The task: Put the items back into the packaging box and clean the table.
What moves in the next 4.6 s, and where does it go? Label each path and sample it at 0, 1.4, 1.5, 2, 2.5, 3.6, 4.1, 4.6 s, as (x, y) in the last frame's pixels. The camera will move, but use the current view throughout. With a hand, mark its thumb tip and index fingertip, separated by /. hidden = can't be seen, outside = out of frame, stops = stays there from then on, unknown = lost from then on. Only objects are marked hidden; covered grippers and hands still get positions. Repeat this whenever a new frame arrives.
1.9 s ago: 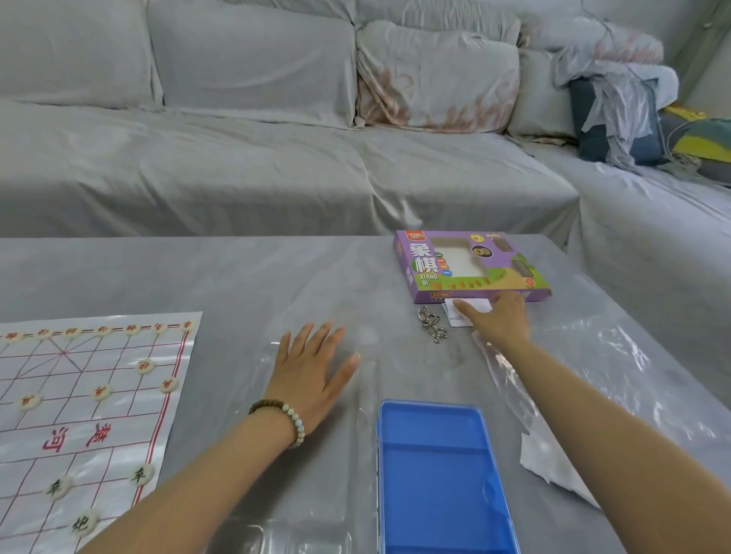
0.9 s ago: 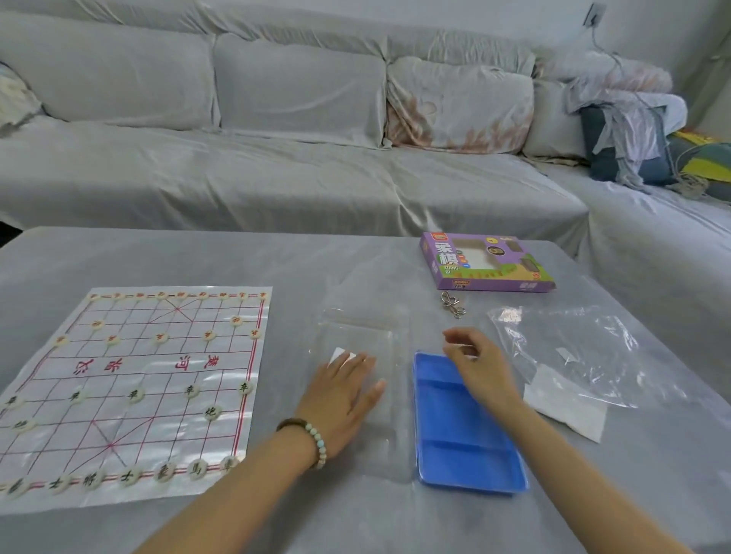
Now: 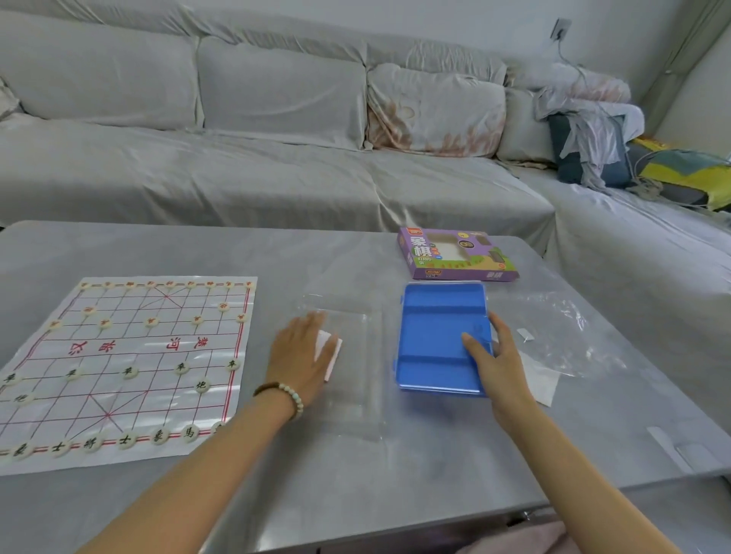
blue plastic case: (443, 338) (339, 347) (340, 346) (333, 343) stops
metal double-ring puzzle: hidden hidden hidden (414, 357) (428, 388) (349, 408) stops
metal triangle puzzle: (424, 291) (424, 291) (422, 297) (406, 338) (408, 352) (406, 352) (376, 339) (304, 406)
left hand: (335, 332)/(321, 310) (346, 333)/(337, 308) (346, 334)/(337, 309) (345, 333)/(338, 312) (324, 358)/(320, 335) (325, 359)/(319, 340) (292, 350)/(297, 334) (296, 345)/(305, 330)
right hand: (464, 332)/(486, 309) (410, 303)/(436, 288) (404, 296)/(428, 279) (409, 363)/(405, 341) (414, 390)/(416, 386) (400, 355)/(408, 350) (367, 349)/(371, 348) (367, 344)/(366, 343)

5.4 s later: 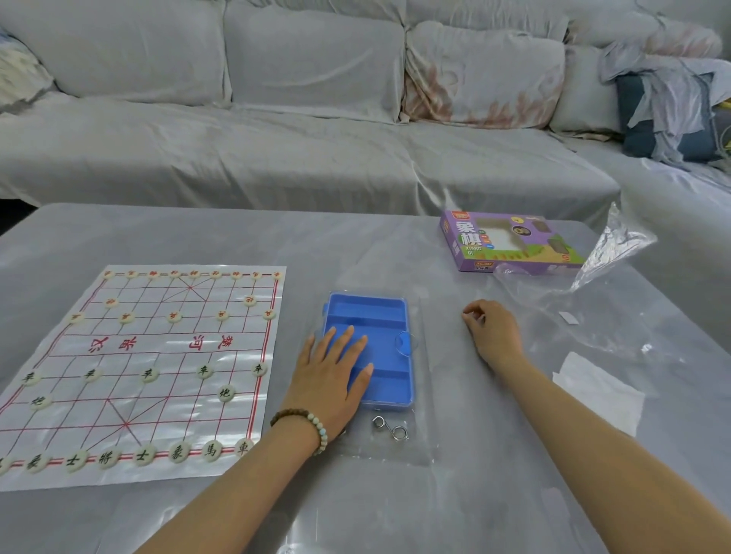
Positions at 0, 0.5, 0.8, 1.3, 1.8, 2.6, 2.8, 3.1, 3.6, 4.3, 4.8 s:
blue plastic case: (371, 347) (371, 347) (371, 347) (371, 347) (393, 321) (581, 298) (580, 297) (571, 295) (576, 323) (568, 340) (559, 345)
clear plastic tray: (376, 379) (376, 379) (376, 379) (370, 383) (395, 351) (575, 314) (574, 313) (566, 313) (578, 347) (573, 367) (564, 374)
metal double-ring puzzle: (389, 428) (389, 428) (389, 428) (389, 428) (423, 390) (597, 356) (596, 356) (594, 360) (616, 400) (617, 424) (610, 435)
metal triangle puzzle: (338, 421) (338, 421) (338, 421) (338, 421) (365, 386) (542, 325) (542, 325) (535, 332) (545, 376) (547, 407) (538, 414)
small metal puzzle piece: (466, 314) (456, 342) (454, 376) (393, 427) hidden hidden hidden hidden hidden hidden hidden
purple chess packaging box: (511, 242) (511, 242) (511, 242) (511, 242) (511, 242) (515, 236) (507, 237) (460, 246) (408, 273) (403, 304) (397, 306)
left hand: (367, 369)/(363, 325) (373, 367)/(363, 328) (360, 354)/(359, 331) (336, 364)/(316, 348) (356, 335)/(326, 302) (508, 249)/(505, 239) (495, 257)/(495, 246) (444, 269)/(437, 256) (451, 307)/(433, 286) (443, 388)/(431, 330) (428, 375)/(424, 347)
right hand: (467, 316)/(465, 315) (460, 340)/(465, 345) (459, 376)/(464, 381) (407, 388)/(417, 364) (428, 346)/(435, 336) (617, 327)/(626, 311) (615, 327)/(626, 310) (609, 330)/(620, 312) (625, 363)/(628, 339) (622, 388)/(617, 359) (614, 397)/(606, 365)

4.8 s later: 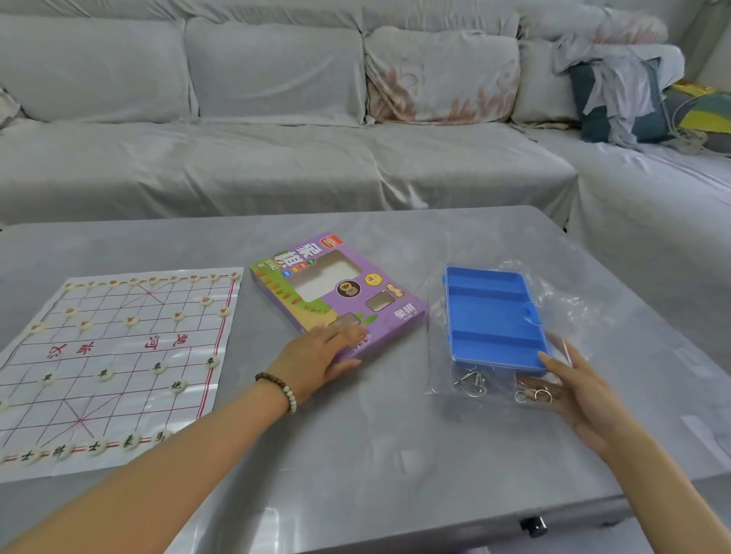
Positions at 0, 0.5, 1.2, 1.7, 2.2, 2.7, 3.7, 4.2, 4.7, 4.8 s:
blue plastic case: (493, 318) (505, 319) (500, 321) (427, 387) (412, 369) (425, 371) (430, 408) (419, 369) (409, 366) (409, 367)
clear plastic tray: (496, 343) (507, 345) (511, 350) (439, 416) (423, 397) (434, 398) (445, 435) (428, 396) (420, 393) (420, 393)
metal double-ring puzzle: (535, 394) (545, 398) (570, 405) (528, 437) (506, 413) (510, 428) (527, 446) (504, 415) (495, 418) (496, 418)
metal triangle puzzle: (471, 382) (480, 384) (505, 415) (492, 498) (468, 466) (465, 469) (500, 505) (468, 459) (450, 456) (451, 456)
purple chess packaging box: (338, 292) (337, 292) (330, 282) (327, 276) (321, 273) (330, 278) (325, 288) (322, 279) stops
left hand: (363, 352)/(365, 329) (354, 342)/(375, 320) (317, 276)/(299, 313) (316, 267)/(302, 302) (308, 263)/(281, 295) (332, 282)/(346, 276) (312, 355)/(338, 305) (305, 343)/(347, 285) (334, 302)/(348, 275) (334, 299)/(328, 252)
right hand: (535, 358)/(531, 331) (543, 361)/(541, 331) (565, 366)/(545, 327) (506, 400)/(471, 357) (481, 377)/(451, 341) (488, 391)/(461, 356) (496, 406)/(466, 370) (480, 382)/(456, 349) (468, 378)/(458, 334) (471, 382)/(455, 336)

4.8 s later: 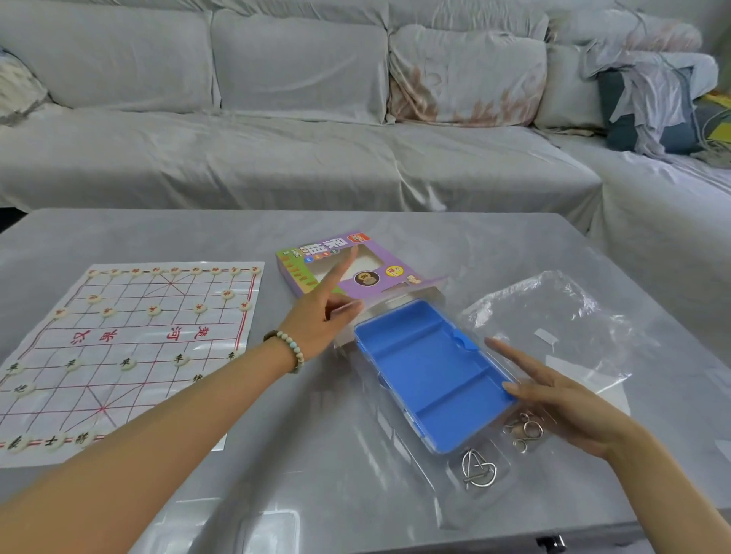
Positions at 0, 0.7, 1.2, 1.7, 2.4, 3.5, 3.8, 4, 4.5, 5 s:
blue plastic case: (434, 374) (425, 373) (389, 299) (396, 295) (451, 296) (402, 387) (398, 362) (398, 358) (399, 363) (400, 375)
clear plastic tray: (445, 401) (431, 405) (417, 373) (429, 357) hidden hidden hidden hidden hidden hidden
metal double-ring puzzle: (525, 432) (482, 411) (445, 375) hidden hidden (367, 284) (368, 265) (375, 264) (373, 267) (373, 278)
metal triangle puzzle: (477, 468) (427, 429) (401, 382) hidden hidden (431, 283) (434, 263) (440, 265) (441, 268) (439, 275)
purple chess packaging box: (356, 278) (390, 304) (398, 311) (405, 313) (460, 310) (409, 381) (403, 335) (402, 327) (402, 332) (403, 353)
left hand: (361, 300)/(357, 252) (399, 333)/(391, 350) (401, 320)/(385, 347) (415, 308)/(392, 346) (528, 300)/(526, 313) (347, 251)/(341, 272) (340, 212)/(339, 229) (347, 203)/(345, 188) (345, 205)/(349, 204) (346, 221)/(352, 229)
right hand: (502, 393)/(483, 344) (464, 373)/(461, 349) (447, 380)/(465, 333) (447, 344)/(483, 331) (490, 347)/(489, 330) (468, 265)/(458, 261) (460, 230)/(487, 188) (483, 212)/(477, 207) (485, 218)/(473, 214) (475, 230)/(461, 239)

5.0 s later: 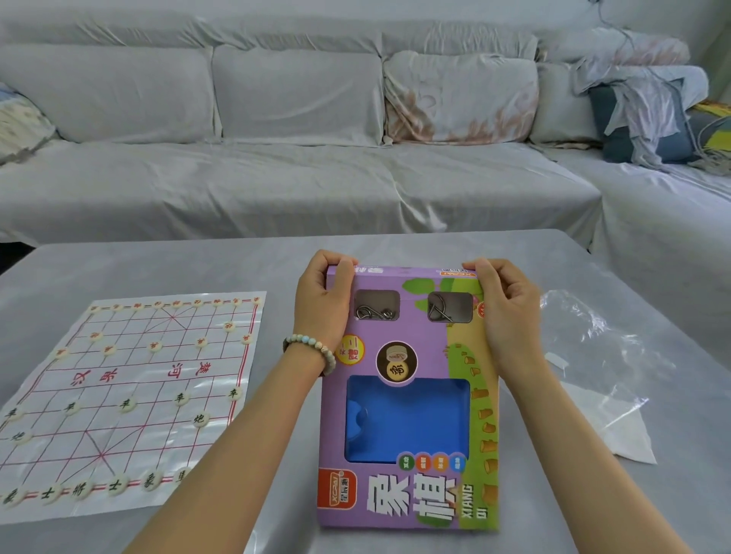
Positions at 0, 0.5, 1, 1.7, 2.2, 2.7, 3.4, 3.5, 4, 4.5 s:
blue plastic case: (407, 418) (407, 402) (404, 406) (382, 284) (382, 269) (471, 245) stops
purple chess packaging box: (409, 395) (409, 366) (409, 379) (401, 289) (396, 280) (480, 255) stops
clear plastic wrap: (594, 348) (594, 348) (594, 348) (594, 348) (594, 348) (594, 348) (574, 357) (576, 364) (449, 341) (438, 330)
left hand: (345, 255)/(352, 262) (348, 238)/(352, 249) (348, 245)/(352, 269) (367, 321)/(334, 305) (366, 305)/(346, 276) (456, 270)/(442, 246) (527, 341)/(501, 343) (530, 325)/(504, 350) (366, 273)/(366, 301) (417, 305)/(436, 299)
right hand: (477, 259)/(463, 269) (497, 243)/(478, 251) (449, 271)/(470, 279) (489, 286)/(472, 289) (406, 299)/(408, 282) (500, 271)/(499, 254) (539, 322)/(513, 319) (540, 328)/(504, 328) (427, 373)/(497, 299) (440, 300)/(409, 331)

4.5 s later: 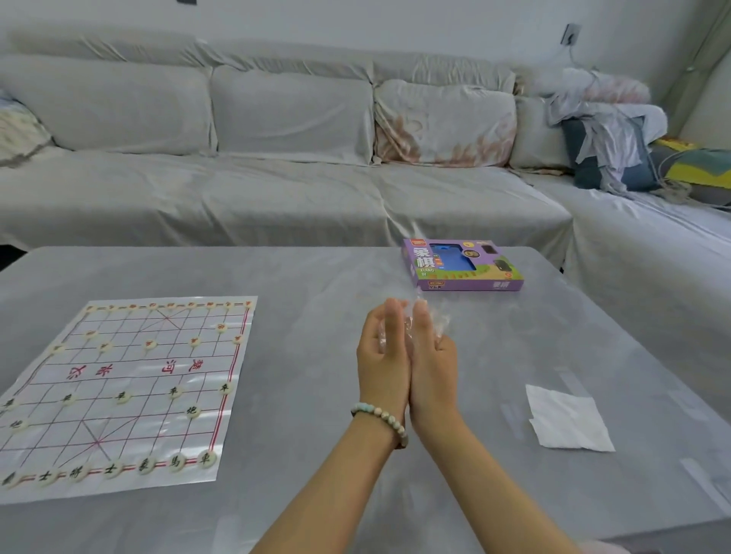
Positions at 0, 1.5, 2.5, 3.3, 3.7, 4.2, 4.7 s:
clear plastic wrap: (411, 324) (450, 397) outside outside outside outside outside
white tissue: (569, 419) (545, 413) (4, 354) outside outside outside outside
left hand: (393, 301)/(411, 299) (447, 347)/(462, 374) outside outside outside outside outside
right hand: (413, 298)/(387, 325) (541, 405)/(533, 398) outside outside outside outside outside

